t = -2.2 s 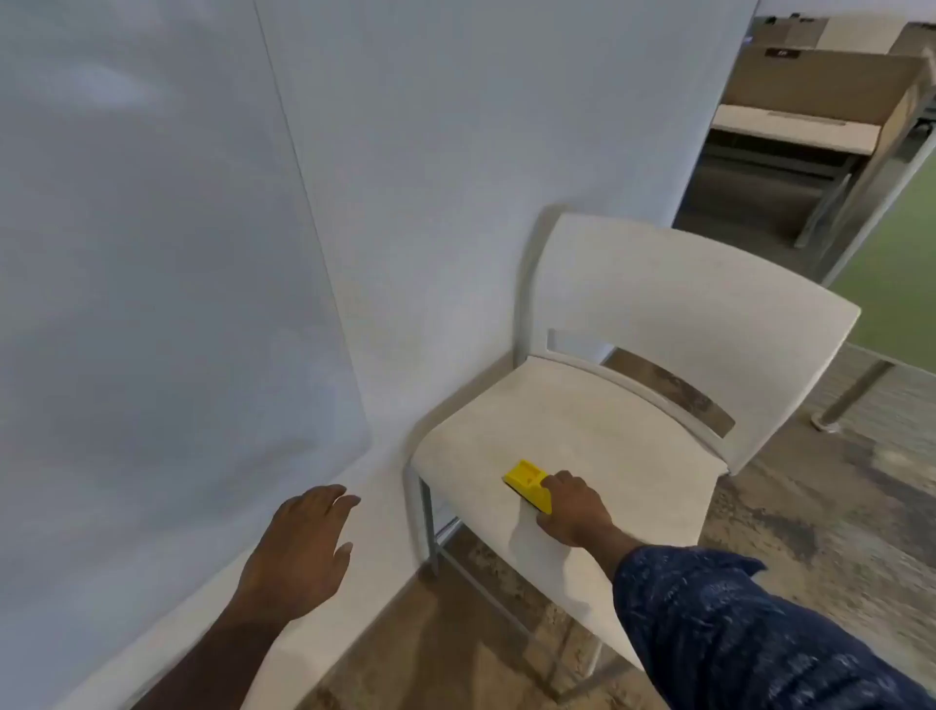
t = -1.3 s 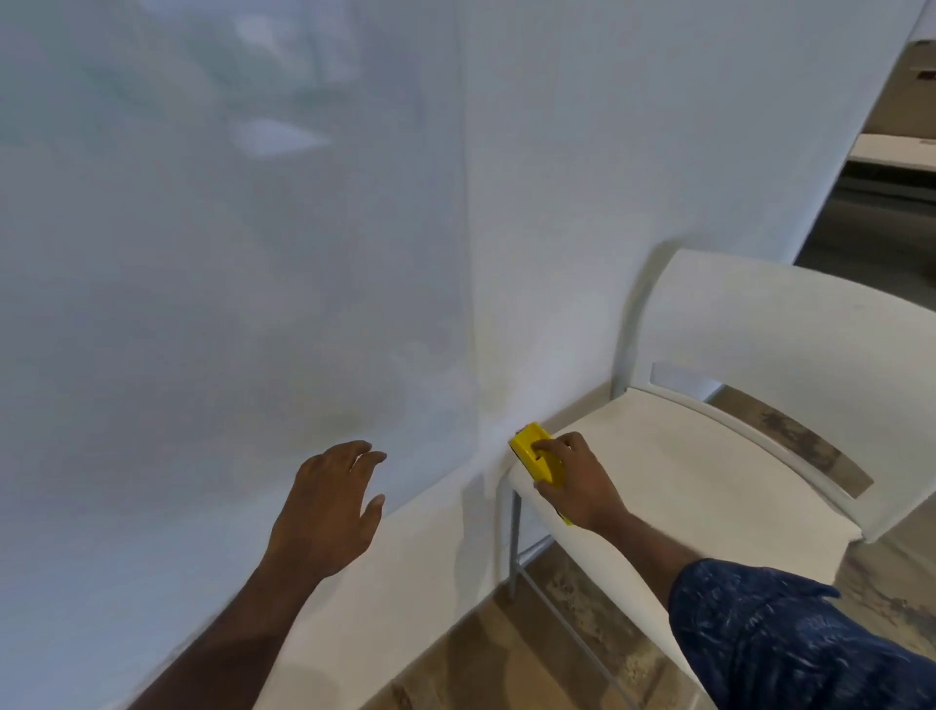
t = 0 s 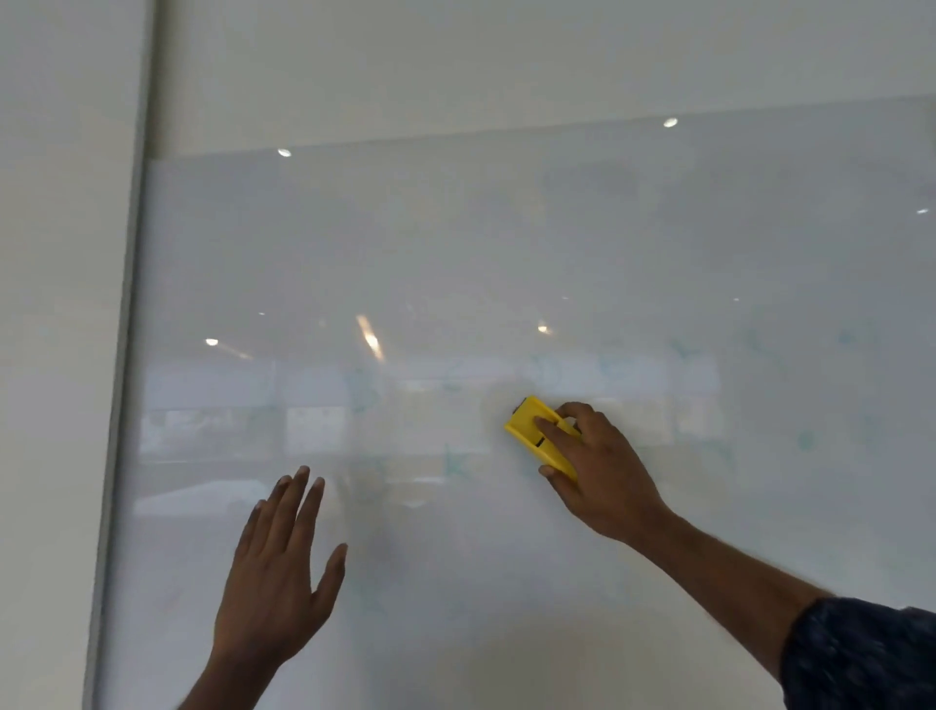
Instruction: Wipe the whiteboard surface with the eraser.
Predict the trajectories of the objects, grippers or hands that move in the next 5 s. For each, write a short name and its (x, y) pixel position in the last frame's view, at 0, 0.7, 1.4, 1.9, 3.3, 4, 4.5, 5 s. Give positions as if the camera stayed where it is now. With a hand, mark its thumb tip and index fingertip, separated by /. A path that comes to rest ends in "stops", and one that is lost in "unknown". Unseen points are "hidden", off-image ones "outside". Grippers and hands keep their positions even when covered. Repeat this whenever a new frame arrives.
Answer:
yellow eraser: (543, 433) (451, 374) (360, 380) (310, 417) (242, 438) (270, 472) (282, 476) (299, 419)
left hand: (340, 549)/(319, 483) (251, 543)/(233, 495) (211, 536)/(202, 491) (212, 506)/(198, 457) (214, 515)/(211, 466) (213, 517)/(211, 468) (214, 522)/(209, 474) (213, 544)/(208, 494)
right hand: (546, 472)/(541, 424) (461, 405)/(459, 368) (366, 415)/(363, 377) (324, 443)/(314, 408) (261, 467)/(245, 435) (288, 490)/(271, 462) (300, 502)/(280, 469) (313, 448)/(301, 412)

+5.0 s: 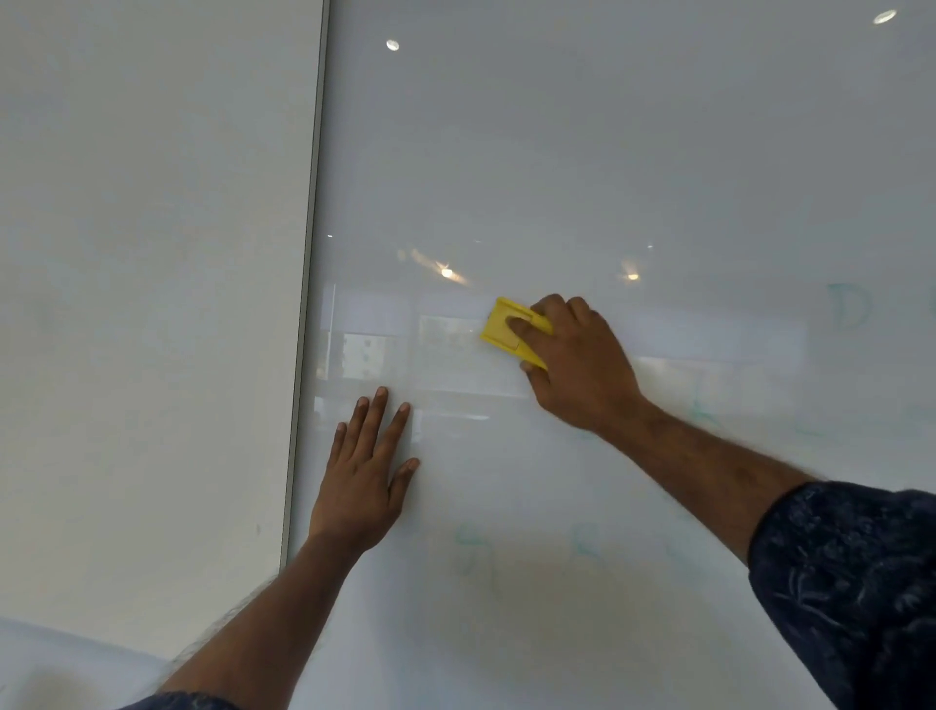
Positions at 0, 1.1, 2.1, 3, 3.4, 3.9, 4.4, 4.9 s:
yellow eraser: (516, 331) (573, 431) (460, 563) (506, 546) (565, 584) (585, 588) (667, 512) (745, 363)
left hand: (408, 458)/(400, 405) (407, 468)/(400, 414) (401, 494)/(394, 440) (405, 501)/(395, 445) (481, 517)/(475, 454) (487, 515)/(475, 452) (539, 524)/(532, 459) (567, 494)/(554, 427)
right hand: (531, 367)/(519, 323) (576, 468)/(573, 421) (477, 598)/(460, 550) (516, 588)/(503, 536) (584, 611)/(562, 566) (612, 612)/(581, 570) (679, 545)/(661, 492) (743, 402)/(745, 350)

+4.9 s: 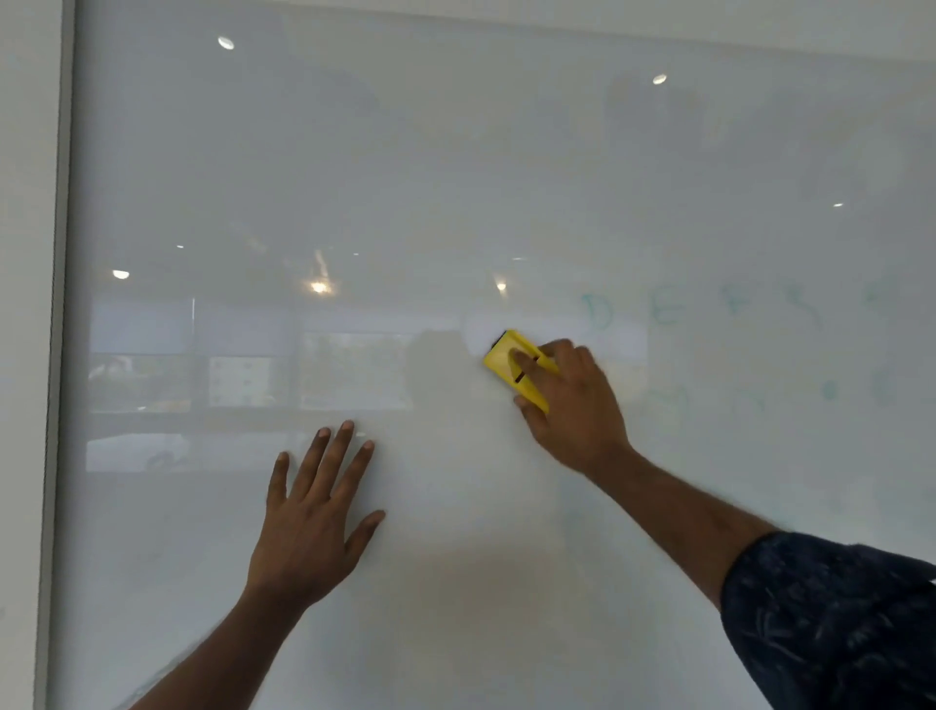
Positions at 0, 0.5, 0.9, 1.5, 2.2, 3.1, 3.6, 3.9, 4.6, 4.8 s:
yellow eraser: (521, 367) (551, 314) (594, 293) (612, 340) (597, 370) (604, 378) (573, 414) (654, 411) (550, 518) (540, 541)
left hand: (376, 509)/(363, 443) (416, 461)/(402, 397) (425, 432)/(411, 367) (465, 401)/(453, 347) (468, 404)/(452, 350) (495, 398)/(489, 342) (492, 402)/(489, 348) (490, 402)/(485, 350) (485, 411)/(483, 360) (485, 412)/(482, 359)
right hand: (522, 402)/(520, 357) (542, 348)/(556, 303) (577, 322)/(596, 283) (592, 368)/(610, 330) (596, 403)/(600, 359) (613, 409)/(609, 366) (556, 450)/(574, 406) (631, 425)/(655, 393) (534, 551)/(556, 500) (533, 582)/(544, 525)

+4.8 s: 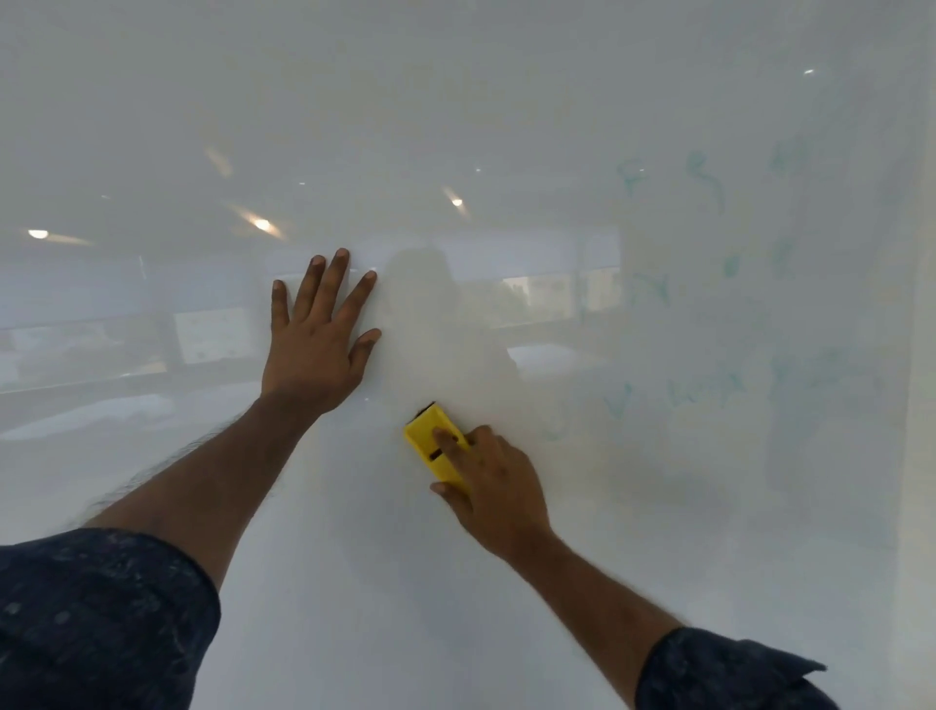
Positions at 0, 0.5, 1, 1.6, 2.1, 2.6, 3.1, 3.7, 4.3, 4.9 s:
yellow eraser: (440, 445) (506, 383) (575, 259) (661, 173) (660, 162) (658, 198) (744, 185) (816, 159) (787, 228) (725, 258)
left hand: (370, 326)/(363, 271) (372, 326)/(365, 274) (435, 310)/(417, 252) (485, 285)/(471, 227) (497, 277)/(478, 219) (563, 239)/(549, 182) (562, 242)/(545, 184) (562, 241)/(545, 185) (561, 245)/(543, 189) (544, 274)/(529, 217)
right hand: (435, 482)/(445, 430) (511, 414)/(514, 369) (584, 289)/(582, 249) (649, 190)/(671, 162) (653, 188)/(669, 153) (660, 230)/(663, 191) (740, 205)/(746, 170) (808, 168)/(830, 139) (768, 236)/(793, 211) (718, 271)/(733, 244)

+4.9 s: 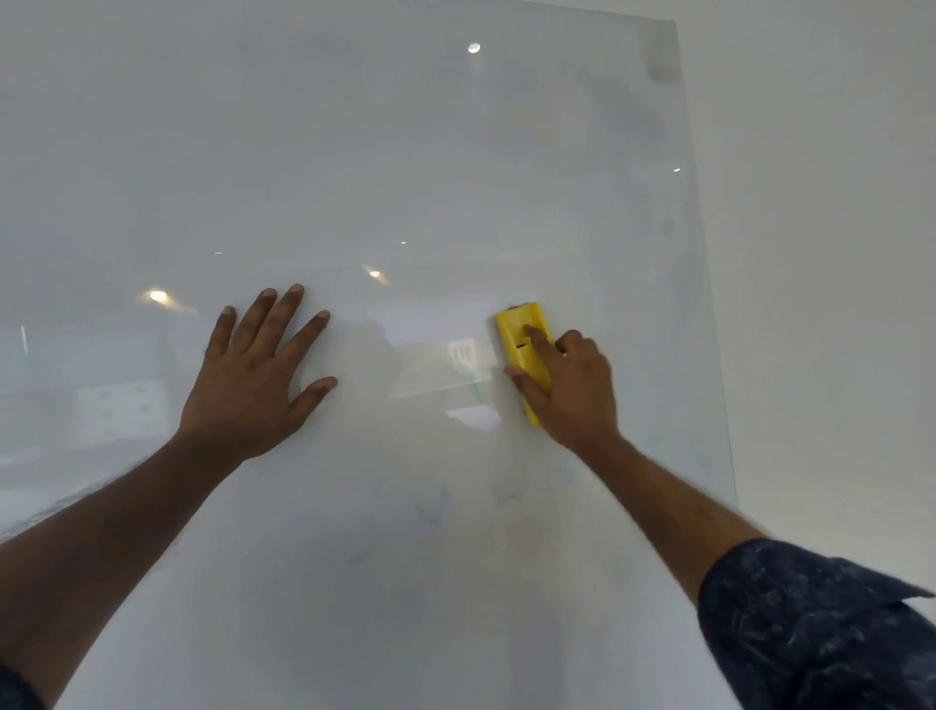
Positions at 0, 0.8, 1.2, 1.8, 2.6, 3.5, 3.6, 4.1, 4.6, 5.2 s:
yellow eraser: (526, 351) (438, 396) (468, 409) (359, 513) (395, 520) (521, 487) (578, 457) (632, 442) (667, 439) (637, 469)
left hand: (327, 376)/(316, 313) (316, 441)/(298, 370) (295, 462)/(281, 388) (291, 469)/(275, 397) (287, 476)/(273, 403) (390, 442)/(369, 381) (392, 444)/(372, 383) (448, 429)/(427, 372) (456, 426)/(431, 371) (467, 440)/(441, 383)
right hand: (516, 365)/(537, 336) (431, 421)/(453, 380) (449, 431)/(479, 395) (338, 551)/(372, 492) (384, 562)/(410, 501) (520, 520)/(525, 468) (565, 484)/(579, 440) (624, 465)/(634, 424) (659, 462)/(666, 423) (646, 501)/(630, 456)

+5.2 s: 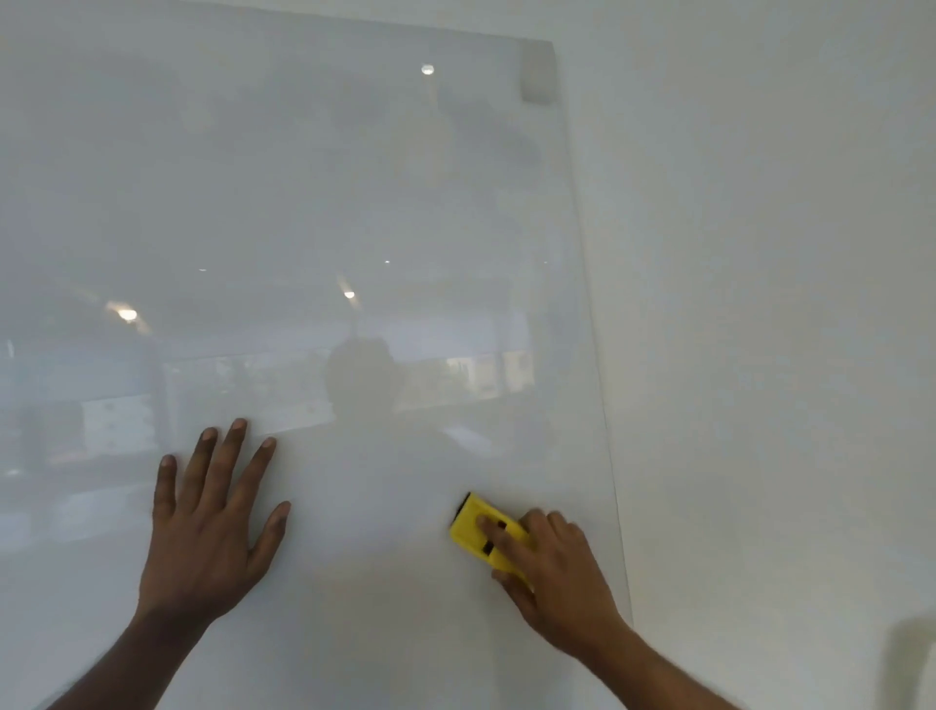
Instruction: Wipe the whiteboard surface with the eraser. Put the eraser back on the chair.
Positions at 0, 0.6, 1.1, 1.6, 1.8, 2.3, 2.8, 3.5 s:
yellow eraser: (490, 536) (482, 504) (475, 482) (495, 483) (511, 523) outside outside outside
left hand: (279, 505)/(259, 439) (283, 518)/(262, 452) (289, 515)/(268, 449) (292, 521)/(267, 457) (334, 546)/(324, 485) outside outside outside
right hand: (496, 574)/(484, 520) (501, 529)/(473, 497) (493, 508)/(466, 469) (512, 515)/(490, 473) (524, 559)/(511, 509) outside outside outside

